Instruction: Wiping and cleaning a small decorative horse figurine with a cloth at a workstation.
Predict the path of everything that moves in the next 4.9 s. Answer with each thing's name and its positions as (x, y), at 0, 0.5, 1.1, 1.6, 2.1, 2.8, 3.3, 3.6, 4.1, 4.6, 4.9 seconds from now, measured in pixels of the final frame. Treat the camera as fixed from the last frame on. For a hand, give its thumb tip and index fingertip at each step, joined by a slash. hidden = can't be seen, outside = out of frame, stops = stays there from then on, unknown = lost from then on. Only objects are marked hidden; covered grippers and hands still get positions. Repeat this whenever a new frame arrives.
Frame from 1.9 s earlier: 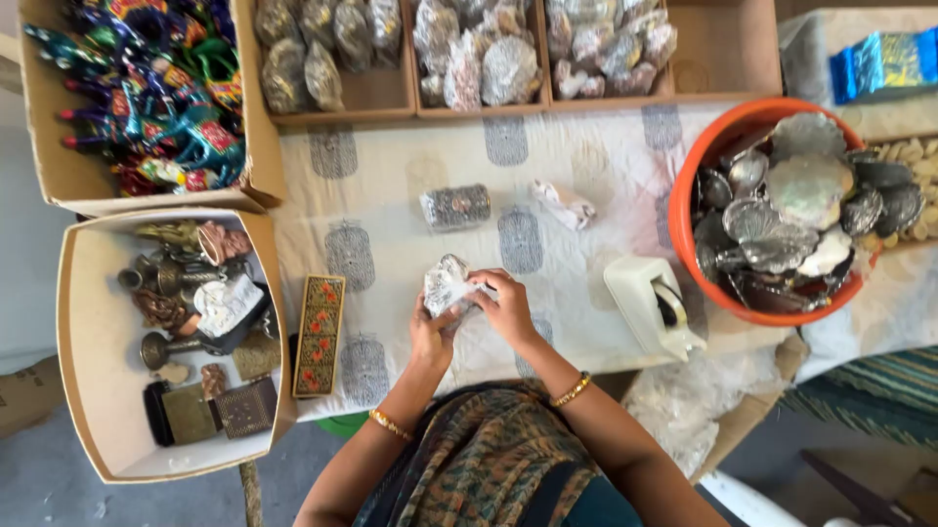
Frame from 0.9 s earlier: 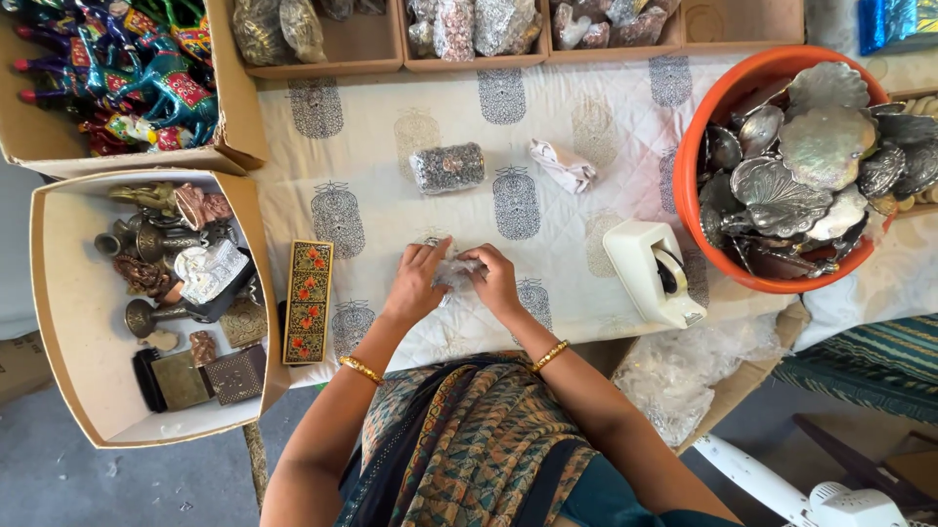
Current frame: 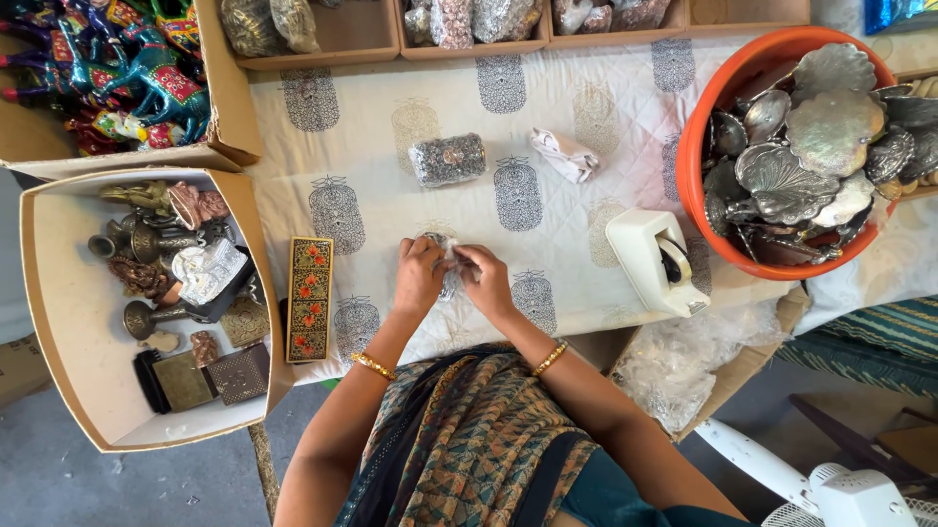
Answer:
left hand: (449, 266)/(444, 255) (449, 269)/(450, 254) (447, 258)/(446, 238) (448, 254)/(448, 236) (451, 256)/(453, 235) (448, 258)/(450, 237) stops
right hand: (463, 265)/(456, 247) (460, 265)/(457, 260) (452, 264)/(472, 252) (500, 272)/(509, 257) (706, 299)/(703, 292) (712, 330)/(723, 313) (670, 354)/(667, 350) (541, 312)/(539, 304) (465, 260)/(460, 238) (471, 263)/(460, 240) (463, 260)/(459, 236)

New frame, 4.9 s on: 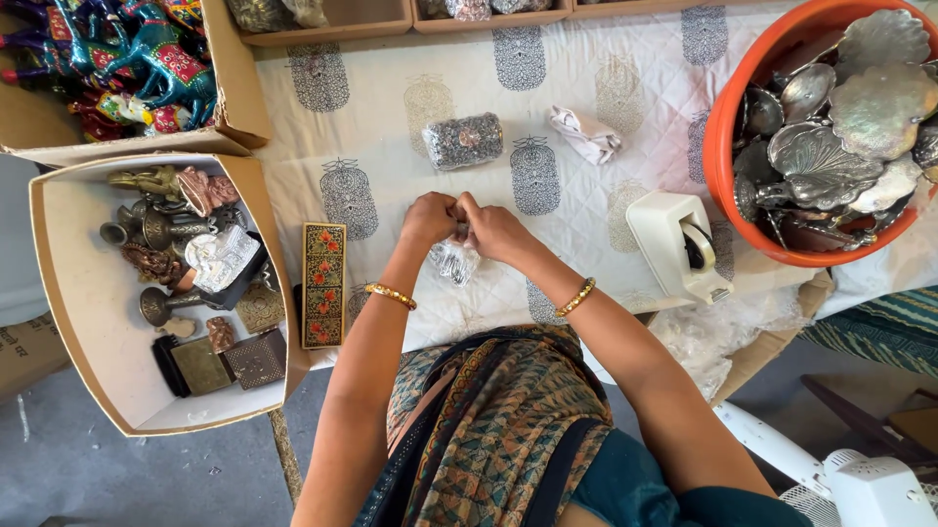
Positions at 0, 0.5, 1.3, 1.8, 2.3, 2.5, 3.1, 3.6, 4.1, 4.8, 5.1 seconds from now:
silver ornament wrapped in clear plastic: (454, 255) (455, 252) (458, 248) (461, 249) (456, 254) (459, 257) (477, 213) outside outside outside outside
left hand: (456, 224)/(457, 218) (454, 229)/(458, 217) (460, 237)/(462, 217) (461, 235)/(461, 216) (463, 229)/(461, 219) (462, 210)/(461, 215) (464, 227)/(466, 213) (420, 195)/(389, 159) stops
right hand: (468, 236)/(464, 212) (463, 231)/(466, 211) (482, 229)/(474, 220) (481, 236)/(478, 223) (453, 312)/(460, 247) (461, 287)/(466, 241) (492, 237)/(492, 197) outside outside outside (457, 149)/(423, 77)

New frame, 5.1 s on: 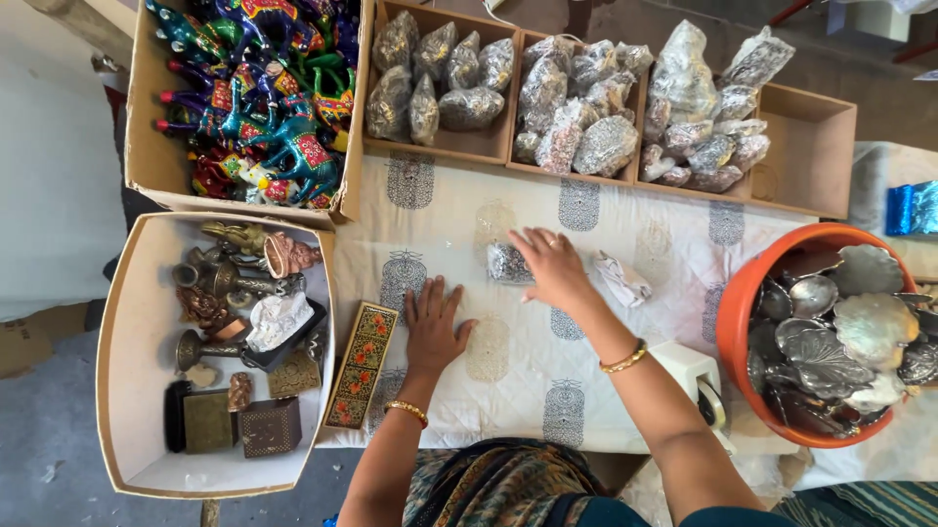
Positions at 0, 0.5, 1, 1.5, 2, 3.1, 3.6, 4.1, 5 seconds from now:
plastic-wrapped patterned silver box: (516, 262) (470, 138) (460, 122) (466, 120) (475, 126) stops
white cleaning cloth: (623, 280) (623, 280) (623, 280) (623, 280) (623, 280) (623, 280) (623, 280) (606, 279) (565, 312)
left hand: (472, 319)/(457, 287) (470, 317)/(456, 284) (470, 316)/(455, 283) (470, 316)/(455, 285) (472, 317)/(459, 285) (435, 425)/(441, 383) (441, 400)/(434, 370) (399, 384)/(389, 355) (490, 354)/(492, 340)
right hand: (520, 295)/(511, 233) (486, 176)/(483, 112) (480, 150)/(460, 93) (475, 150)/(461, 79) (500, 257)/(506, 231) (536, 391)/(530, 356) (538, 378)/(533, 352) (599, 292)/(633, 260) (565, 328)/(602, 298)

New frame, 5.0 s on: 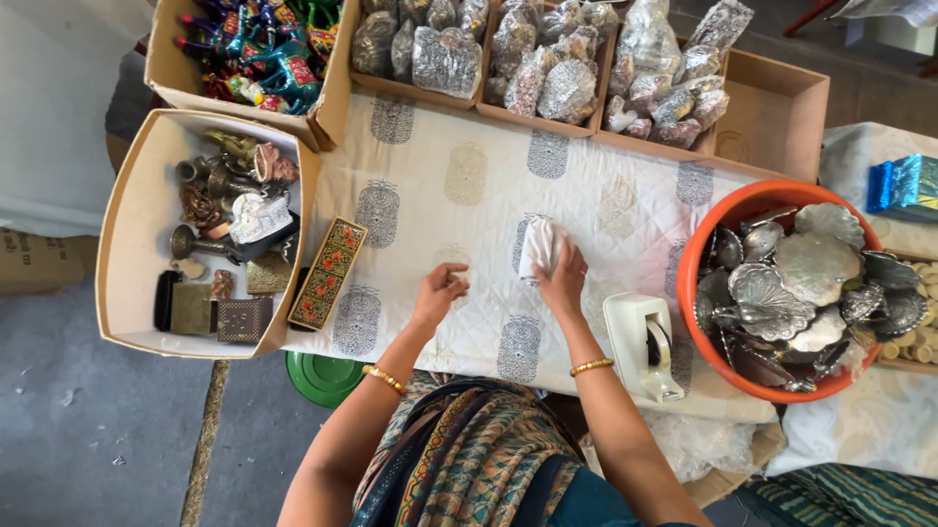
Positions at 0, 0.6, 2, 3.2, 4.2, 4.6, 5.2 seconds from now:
white cleaning cloth: (538, 247) (541, 245) (541, 245) (541, 245) (541, 244) (560, 238) (483, 232)
teal horse figurine with red saddle: (296, 78) (296, 78) (296, 78) (288, 30) (484, 228) (487, 238) (470, 252)
left hand: (463, 281)/(466, 269) (455, 288)/(444, 252) (327, 73)/(260, 35) (316, 71)/(261, 27) (479, 221)/(479, 211) (487, 243)/(478, 225) (478, 261)/(462, 237)
right hand: (537, 262)/(571, 230) (736, 253)/(739, 229) (531, 248)/(555, 214) (531, 250)/(556, 217) (530, 253)/(566, 232) (554, 239)/(571, 226) (495, 235)/(476, 222)

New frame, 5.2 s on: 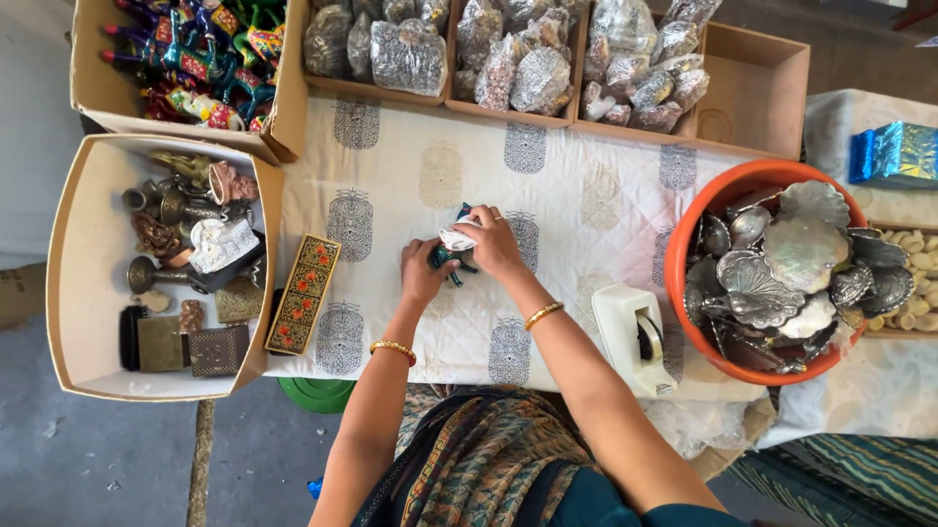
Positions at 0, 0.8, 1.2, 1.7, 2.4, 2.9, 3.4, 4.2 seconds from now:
white cleaning cloth: (460, 236) (454, 225) (481, 228) (478, 210) (451, 231) (446, 251) (459, 255) (457, 231)
right hand: (473, 237)/(453, 226) (470, 227)/(454, 218) (490, 240)/(489, 223) (492, 223)/(488, 209) (461, 240)/(444, 236) (458, 256)/(443, 252) (463, 259)/(458, 254) (475, 235)/(455, 228)

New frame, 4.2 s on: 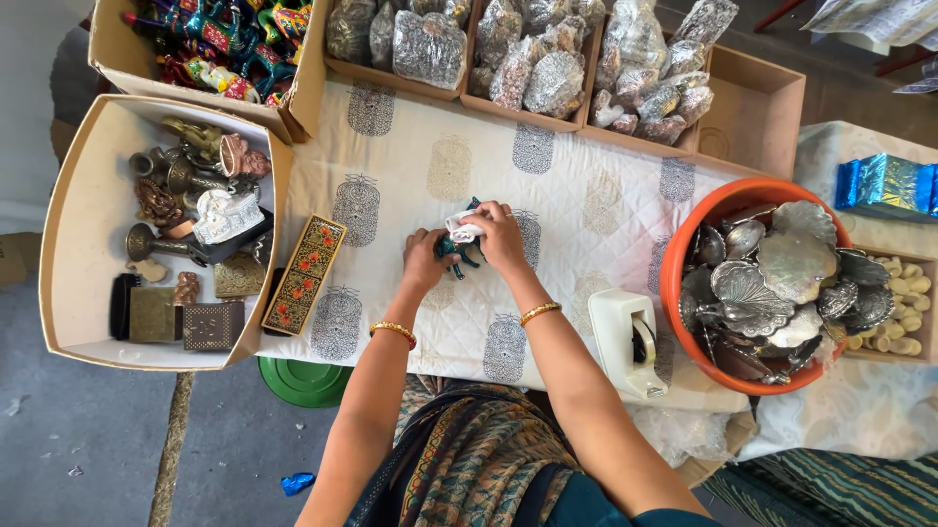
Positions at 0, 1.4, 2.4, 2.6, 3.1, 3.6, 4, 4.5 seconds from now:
white cleaning cloth: (463, 227) (489, 250) (503, 246) (513, 246) (500, 248) (515, 212) (486, 259) (511, 219)
teal horse figurine with red saddle: (457, 244) (461, 242) (480, 259) (486, 255) (478, 229) (494, 254) (470, 232) (488, 258)
left hand: (458, 260)/(446, 232) (456, 261)/(450, 232) (480, 268)/(478, 241) (487, 263)/(488, 237) (476, 232)/(483, 214) (482, 254)/(495, 232) (465, 229)/(472, 209) (481, 244)/(493, 241)
right hand: (480, 231)/(462, 223) (500, 257)/(494, 239) (502, 257)/(496, 239) (510, 255)/(506, 233) (496, 258)/(500, 239) (524, 227)/(521, 202) (488, 271)/(487, 249) (522, 233)/(520, 207)

